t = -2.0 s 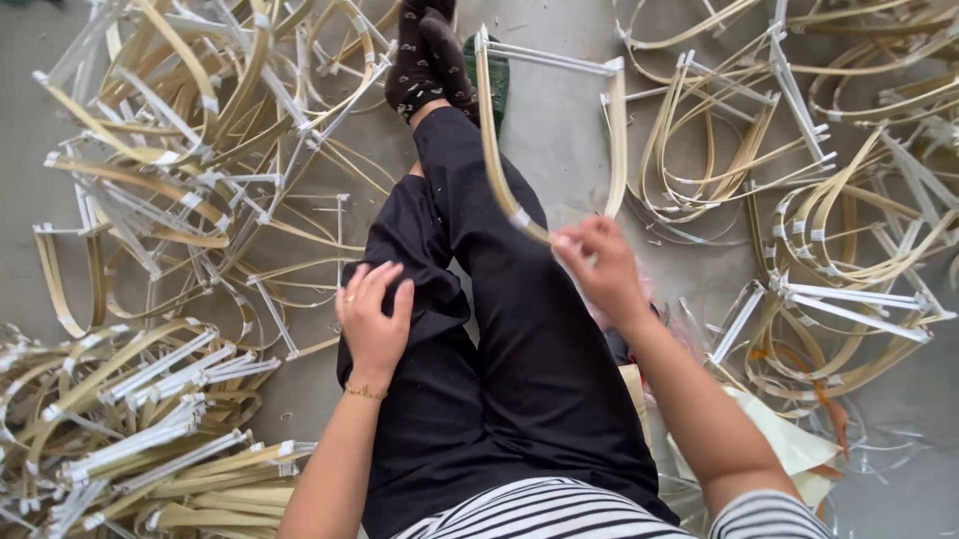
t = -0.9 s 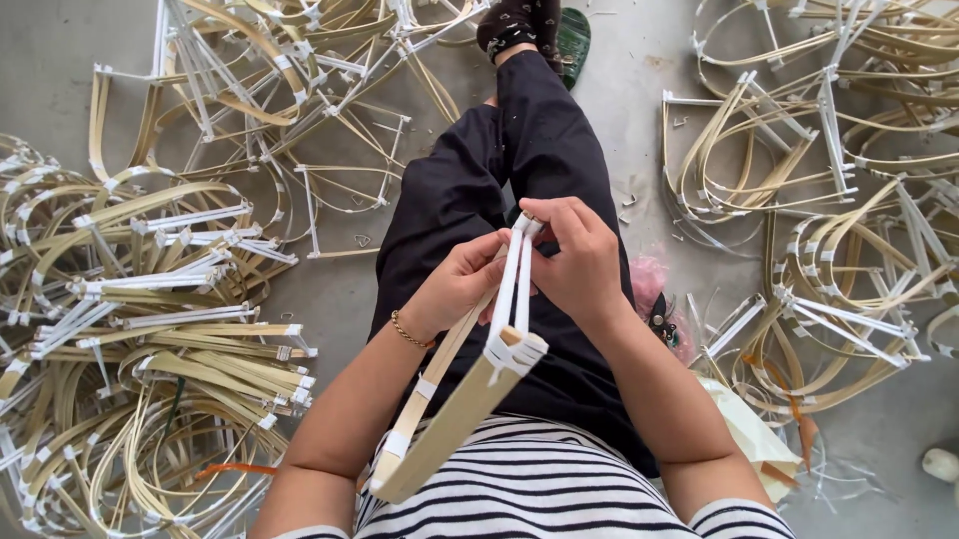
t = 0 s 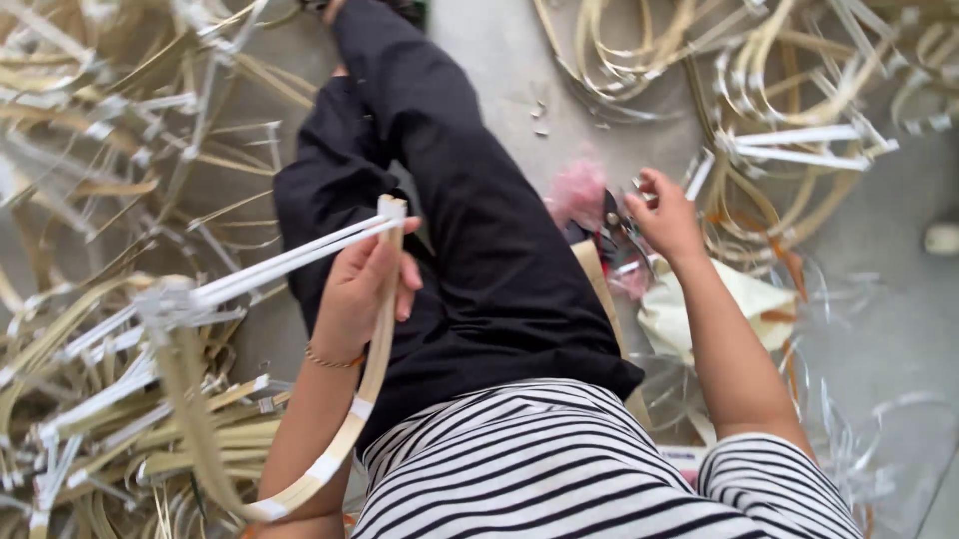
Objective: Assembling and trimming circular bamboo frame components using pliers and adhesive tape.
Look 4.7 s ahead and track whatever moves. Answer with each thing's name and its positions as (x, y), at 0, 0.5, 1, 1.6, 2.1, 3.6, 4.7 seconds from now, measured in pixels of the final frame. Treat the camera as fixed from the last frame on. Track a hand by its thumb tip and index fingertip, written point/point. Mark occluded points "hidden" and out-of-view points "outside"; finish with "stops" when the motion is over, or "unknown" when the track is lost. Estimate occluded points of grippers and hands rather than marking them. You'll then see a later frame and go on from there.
U-shaped bamboo frame with white crossbar: (277, 352) (348, 337) (324, 318) (338, 349) (356, 371) (424, 406) (337, 264)
red-handled pruning shears: (617, 232) (620, 221) (625, 220) (512, 284) (533, 252) (481, 271) hidden
left hand: (382, 243)/(414, 225) (411, 234)/(432, 232) (428, 227)/(423, 186) (420, 237)/(421, 202) (407, 260)/(402, 213) (410, 271)/(431, 265) (335, 187)/(358, 177)
right hand: (629, 194)/(647, 165) (627, 246)/(642, 224) (639, 240)/(646, 224) (541, 305)/(533, 254) (588, 275)/(568, 233) (531, 306)/(491, 246) (591, 163)/(610, 149)

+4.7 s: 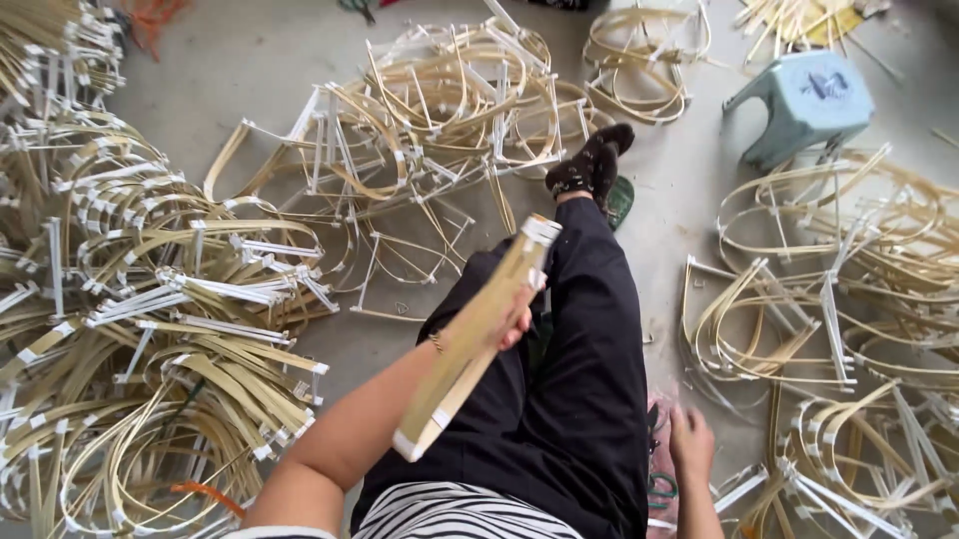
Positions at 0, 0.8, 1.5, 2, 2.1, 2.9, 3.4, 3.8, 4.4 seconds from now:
U-shaped bamboo frame with white crossbar: (479, 332) (538, 386) (559, 340) (648, 295) (654, 304) (695, 375) (578, 295) (580, 303) (732, 427)
left hand: (527, 287)/(540, 292) (570, 343)/(580, 355) (510, 256)/(513, 230) (528, 308)/(537, 274) (529, 319)/(538, 279) (546, 388)/(569, 350) (508, 314)/(511, 277) (509, 328)/(521, 294) (603, 411)/(623, 402)
right hand: (670, 406)/(687, 407) (571, 343)/(576, 334) (622, 351)/(615, 326) (716, 329)/(709, 305) (722, 333)/(711, 307) (729, 326)/(717, 309) (645, 340)/(670, 313) (632, 351)/(654, 320) (703, 351)/(695, 341)

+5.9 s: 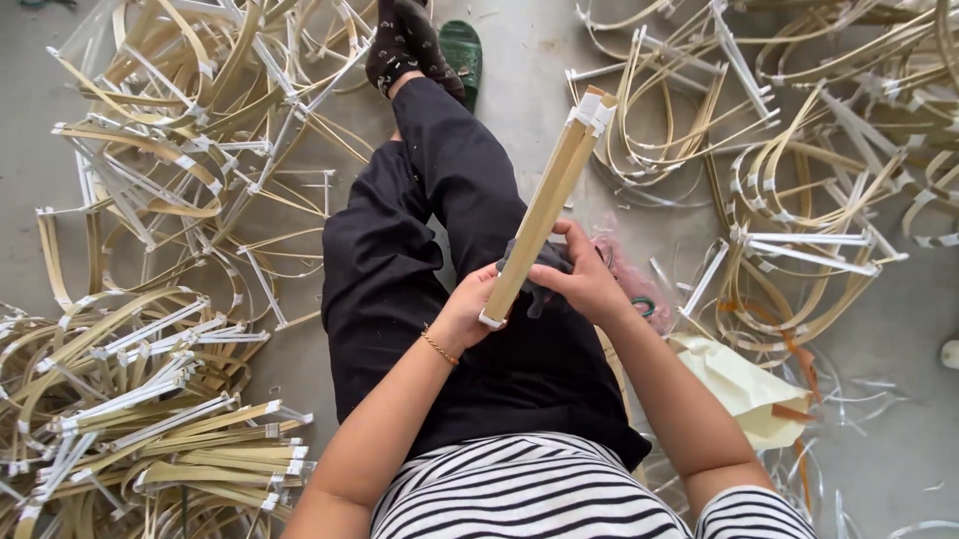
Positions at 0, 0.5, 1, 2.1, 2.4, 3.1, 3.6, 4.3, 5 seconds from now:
U-shaped bamboo frame with white crossbar: (547, 210) (560, 197) (576, 222) (300, 153) stops
U-shaped bamboo frame with white crossbar: (667, 105) (667, 105) (667, 105) (667, 105) (667, 105) (644, 95) (678, 85) (241, 380) (232, 368)
dark gray cloth: (536, 273) (520, 264) (541, 248) (579, 272) stops
left hand: (511, 270)/(523, 268) (512, 273)/(525, 269) (520, 281)/(530, 269) (326, 240)/(281, 217) (384, 245)/(342, 211) (380, 253)/(342, 223) (382, 248)/(346, 221) (427, 248)/(440, 223) (422, 241)/(427, 240)
right hand: (533, 265)/(542, 238) (508, 261)/(529, 226) (536, 207)/(559, 181) (597, 280)/(608, 268) (607, 161)/(624, 135) (644, 170)/(664, 168) (655, 136)/(653, 141) (481, 406)/(487, 397) (485, 390)/(487, 383)

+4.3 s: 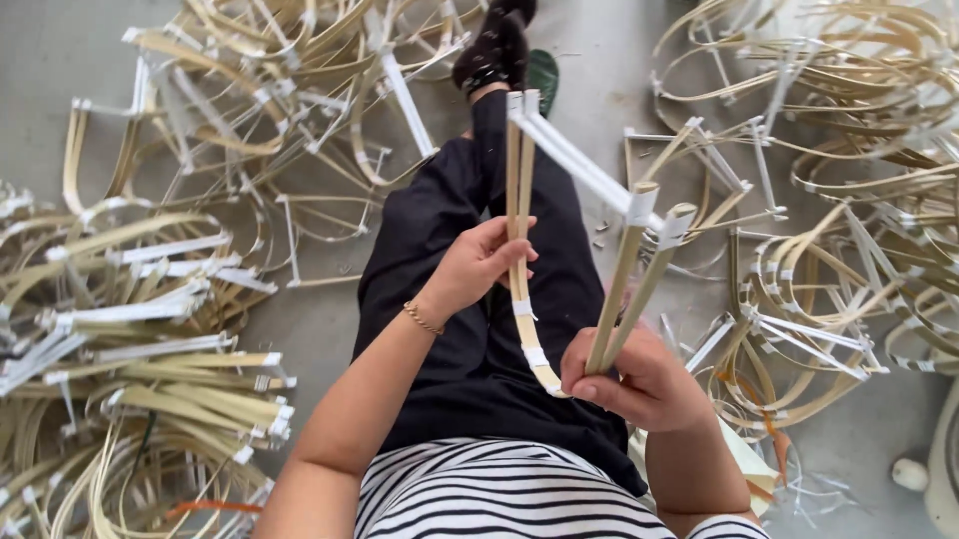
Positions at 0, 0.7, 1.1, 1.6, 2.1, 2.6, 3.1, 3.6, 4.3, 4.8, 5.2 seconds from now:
U-shaped bamboo frame with white crossbar: (592, 255) (590, 244) (595, 249) (630, 188) (674, 263) (640, 257) (535, 252) (526, 267) (463, 166) (585, 232) (605, 218)
dark gray cloth: (600, 318) (600, 318) (600, 318) (600, 318) (600, 318) (600, 318) (600, 318) (600, 318) (600, 318) (618, 309) (544, 263)
left hand: (521, 242)/(534, 225) (518, 234)/(518, 236) (521, 249)/(529, 247) (487, 227)/(487, 188) (528, 346)/(535, 311) (517, 325)/(522, 294) (447, 204)/(451, 189) (457, 217)/(463, 204) (479, 252)/(484, 241) (527, 279)/(533, 263) (539, 278)/(551, 264)
right hand: (573, 391)/(574, 386) (567, 380)/(565, 376) (569, 372)/(566, 369) (633, 263)/(649, 227) (631, 267)/(645, 222) (625, 272)/(635, 238) (545, 359)/(562, 302) (523, 376)/(540, 320) (636, 296)/(638, 291) (624, 311)/(619, 298) (553, 251)/(587, 202)

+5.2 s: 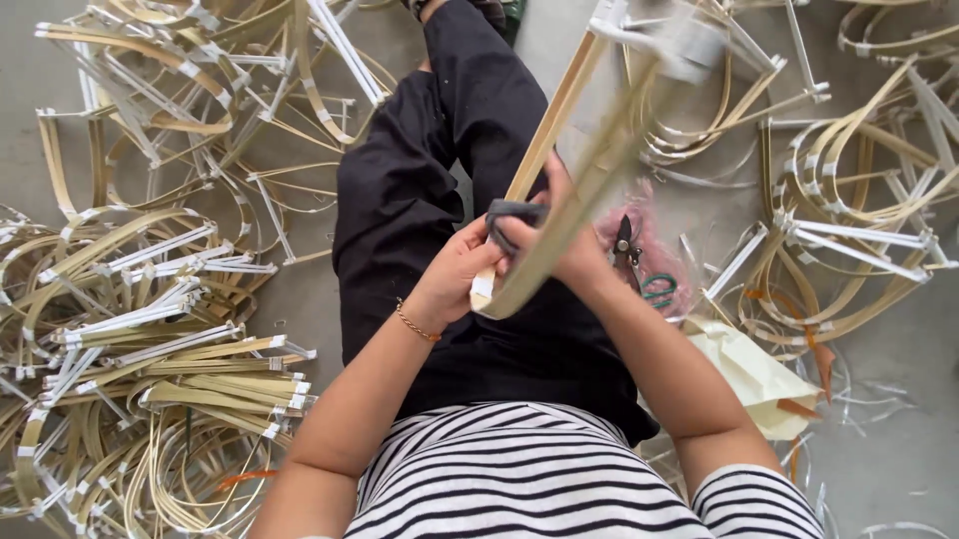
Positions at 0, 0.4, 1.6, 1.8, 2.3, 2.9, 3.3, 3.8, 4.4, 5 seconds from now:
U-shaped bamboo frame with white crossbar: (577, 157) (580, 192) (522, 215) (503, 235) (463, 266) (432, 333) (426, 337) (448, 303) (290, 333) (431, 412)
red-handled pruning shears: (625, 247) (625, 247) (625, 247) (625, 247) (625, 247) (625, 247) (625, 247) (625, 247) (626, 255) (554, 286)
dark gray cloth: (512, 222) (584, 141) hidden hidden hidden hidden hidden (607, 264) (607, 264) hidden
left hand: (505, 245)/(521, 221) (499, 263)/(517, 230) (440, 231)/(417, 199) (416, 183)/(399, 155) (378, 179)/(422, 168) (505, 345)/(507, 337) (512, 358)/(501, 341) (486, 279)/(496, 242) (386, 234)/(405, 223) (474, 272)/(497, 264)
right hand: (521, 206)/(557, 136) (560, 137)/(611, 74) (588, 224)/(594, 196) (563, 261)/(571, 222) (569, 298)/(560, 262) (550, 339)/(560, 361) (530, 340)/(566, 360) (651, 243)/(655, 240) (634, 284)/(644, 273) (591, 295)/(586, 257)

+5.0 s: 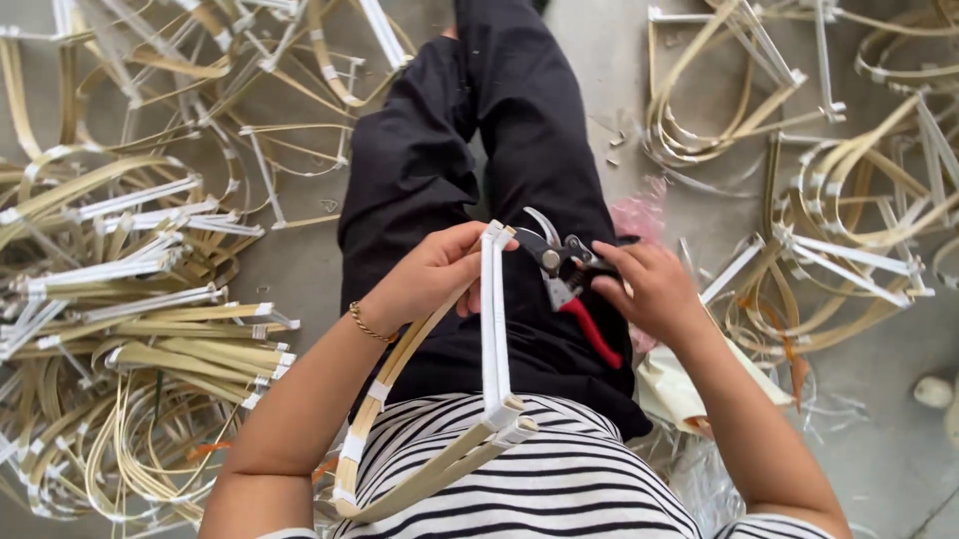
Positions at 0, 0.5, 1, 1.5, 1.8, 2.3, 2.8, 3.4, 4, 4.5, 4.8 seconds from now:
U-shaped bamboo frame with white crossbar: (435, 389) (414, 399) (447, 413) (442, 404) (443, 316) (435, 352) (435, 375) (427, 387) (416, 382) (442, 396) (437, 387)
red-handled pruning shears: (566, 273) (634, 280) (550, 319) (540, 302) (565, 232) (530, 194) (584, 267) (615, 273) (574, 286) (551, 308) (547, 305)
left hand: (491, 250)/(514, 244) (489, 266)/(515, 245) (496, 268)/(519, 254) (488, 271)/(512, 262) (431, 192)/(438, 169) (485, 264)/(497, 227) (493, 250)/(508, 259) (495, 262)/(497, 277) (487, 254)/(508, 246) (486, 257)/(508, 243) (482, 259)/(504, 251)
right hand: (599, 286)/(598, 246) (644, 325)/(630, 290) (582, 376)/(565, 283) (561, 341)/(549, 279) (557, 292)/(554, 249) (504, 260)/(504, 204) (595, 306)/(607, 247) (591, 304)/(605, 261) (587, 342)/(576, 258) (578, 362)/(557, 268) (577, 341)/(552, 272)

